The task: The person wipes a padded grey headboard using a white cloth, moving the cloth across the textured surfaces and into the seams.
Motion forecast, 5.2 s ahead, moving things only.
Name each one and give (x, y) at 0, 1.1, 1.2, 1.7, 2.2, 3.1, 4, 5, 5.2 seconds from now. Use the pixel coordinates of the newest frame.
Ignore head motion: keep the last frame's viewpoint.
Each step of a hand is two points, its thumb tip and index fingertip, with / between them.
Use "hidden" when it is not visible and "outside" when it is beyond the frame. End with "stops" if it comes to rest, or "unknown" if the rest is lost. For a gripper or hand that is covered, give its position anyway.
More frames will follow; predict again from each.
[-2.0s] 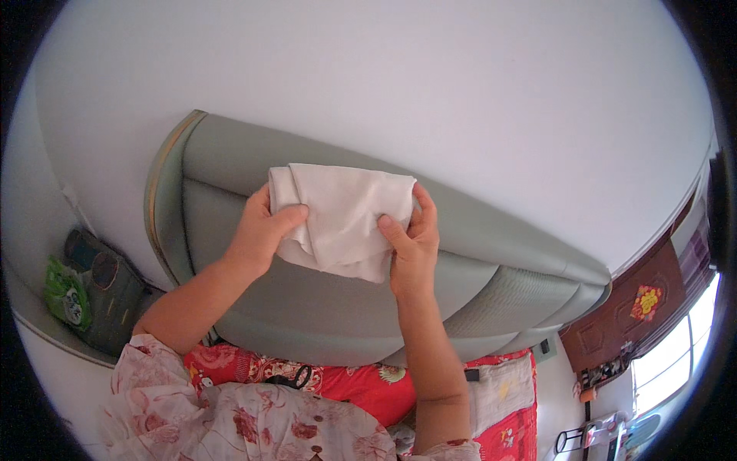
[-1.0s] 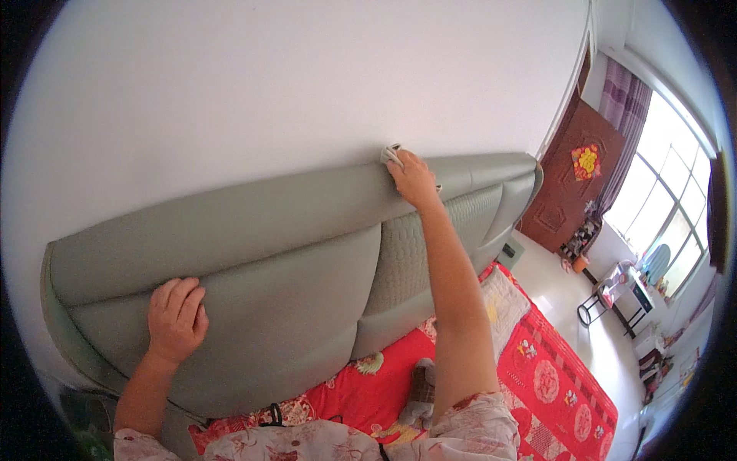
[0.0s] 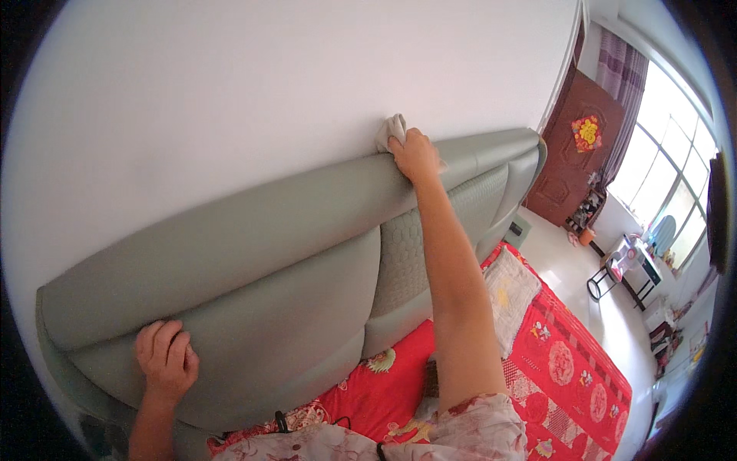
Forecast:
white cloth: (394, 133) (351, 156) (358, 156) (443, 128) (354, 159) (318, 192) (376, 186) (374, 243) (361, 249)
left hand: (182, 348)/(181, 337) (166, 348)/(163, 336) (163, 348)/(160, 337) (161, 354)/(157, 345) (169, 349)/(167, 338) (163, 348)/(160, 336) (166, 345)/(166, 334) (181, 343)/(181, 331) (182, 345)/(183, 334)
right hand: (385, 143)/(401, 143) (357, 163)/(359, 147) (366, 161)/(363, 143) (438, 134)/(447, 134) (346, 171)/(354, 151) (290, 224)/(291, 186) (379, 200)/(386, 182) (377, 256)/(378, 228) (371, 264)/(367, 235)

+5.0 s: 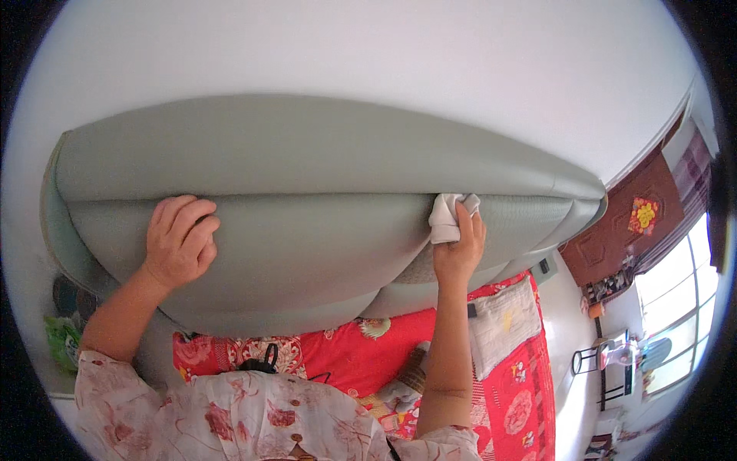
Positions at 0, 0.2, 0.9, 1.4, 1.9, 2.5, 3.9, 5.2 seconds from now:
white cloth: (448, 218) (437, 218) (430, 221) (337, 222) (408, 238) (204, 233) (163, 283) (458, 217)
left hand: (206, 233)/(213, 221) (206, 236)/(213, 225) (199, 232)/(206, 219) (206, 237)/(212, 224) (208, 231)/(211, 222) (166, 310)/(161, 299) (141, 290)/(135, 283) (170, 257)/(174, 255)
right hand: (444, 232)/(460, 206) (437, 237)/(450, 207) (423, 230)/(440, 208) (342, 238)/(346, 205) (398, 237)/(411, 221) (216, 245)/(201, 210) (182, 270)/(185, 251) (459, 228)/(471, 202)

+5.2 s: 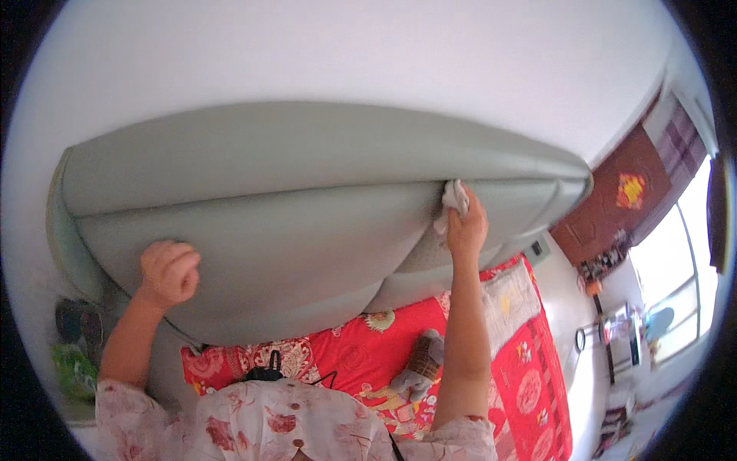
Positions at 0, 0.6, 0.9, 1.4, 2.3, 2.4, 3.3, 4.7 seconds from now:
white cloth: (453, 203) (345, 210) (239, 230) (290, 221) (444, 196) (442, 196) (207, 225) (333, 208)
left hand: (187, 262)/(193, 258) (208, 272)/(207, 268) (212, 280)/(207, 275) (131, 270)/(126, 265) (193, 259)/(197, 257) (193, 259)/(197, 257) (208, 265)/(210, 257) (333, 225)/(350, 198)
right hand: (454, 213)/(463, 189) (350, 214)/(349, 185) (249, 228)/(236, 197) (310, 236)/(293, 197) (446, 210)/(456, 185) (446, 211)/(454, 185) (229, 240)/(219, 200) (332, 223)/(337, 207)

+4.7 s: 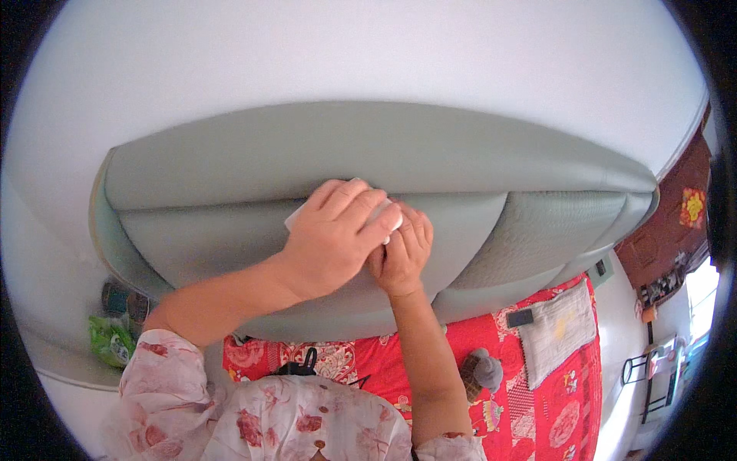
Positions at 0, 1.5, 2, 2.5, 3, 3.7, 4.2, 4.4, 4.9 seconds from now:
white cloth: (374, 217) (203, 237) (346, 254) (515, 227) (405, 212) (571, 136) (492, 107) (410, 102) (497, 113)
left hand: (373, 235)/(392, 207) (190, 244)/(198, 211) (329, 237)/(322, 197) (278, 252)/(289, 239) (238, 262)/(244, 258) (226, 229)/(229, 218) (223, 233)/(226, 223) (226, 225)/(230, 215) (221, 228)/(225, 218)
right hand: (376, 232)/(383, 216) (374, 234)/(381, 228) (363, 272)/(388, 220) (515, 232)/(533, 208) (420, 226)/(428, 206) (568, 128)/(579, 115) (487, 110)/(507, 113) (414, 112)/(434, 110) (484, 115)/(506, 121)

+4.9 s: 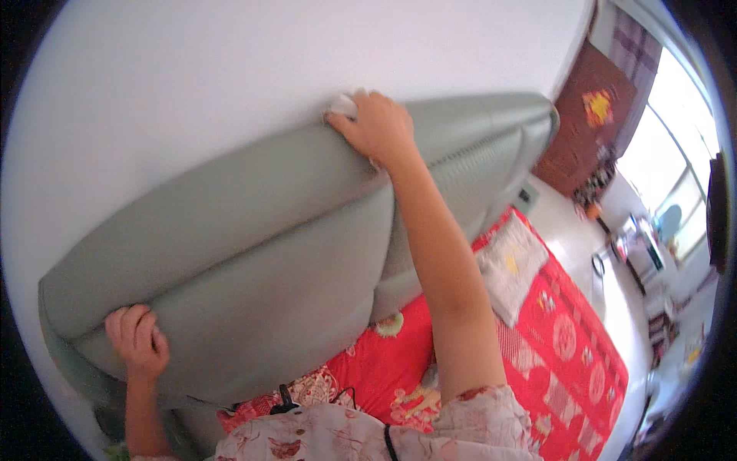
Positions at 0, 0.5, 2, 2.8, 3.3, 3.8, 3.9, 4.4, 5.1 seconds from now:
white cloth: (344, 108) (340, 92) (216, 162) (290, 134) (244, 142) (268, 251) (264, 273) (252, 332) (267, 350)
left hand: (149, 325)/(148, 315) (154, 330)/(150, 320) (150, 327)/(149, 318) (148, 329)/(146, 319) (155, 327)/(152, 318) (150, 327)/(148, 319) (156, 335)/(150, 322) (248, 360)/(232, 330) (248, 358)/(241, 333)
right hand: (331, 117)/(356, 111) (314, 103)/(331, 89) (227, 176)/(225, 148) (273, 149)/(281, 120) (241, 151)/(258, 135) (293, 201)/(240, 197) (292, 227)/(239, 219) (268, 323)/(251, 301) (320, 348)/(288, 324)

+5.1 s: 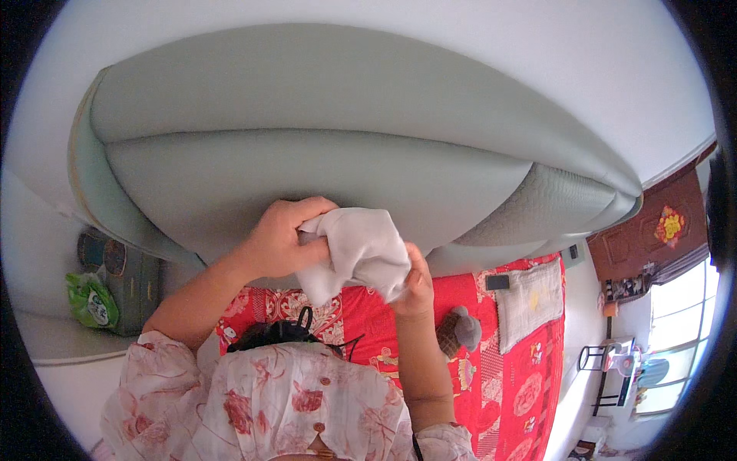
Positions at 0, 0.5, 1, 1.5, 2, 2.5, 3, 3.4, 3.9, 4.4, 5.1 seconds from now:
white cloth: (355, 251) (360, 278) (368, 273) (271, 231) (172, 201) (160, 206) (266, 210) (260, 229) (162, 293) (100, 286) (135, 302)
left hand: (331, 249)/(338, 220) (343, 256)/(362, 235) (354, 236)/(364, 227) (222, 222)/(225, 200) (135, 186)/(125, 159) (135, 184)/(120, 158) (235, 199)/(227, 172) (239, 200)/(235, 183) (148, 271)/(152, 267) (76, 271)/(83, 271) (116, 295)/(115, 273)
right hand: (415, 276)/(384, 236) (383, 253)/(375, 234) (403, 259)/(388, 240) (353, 311)/(373, 265) (378, 264)/(381, 253) (368, 263)/(375, 251) (375, 253)/(394, 245) (328, 251)/(369, 237) (212, 318)/(215, 298) (130, 293)/(130, 279) (151, 271)/(153, 267)

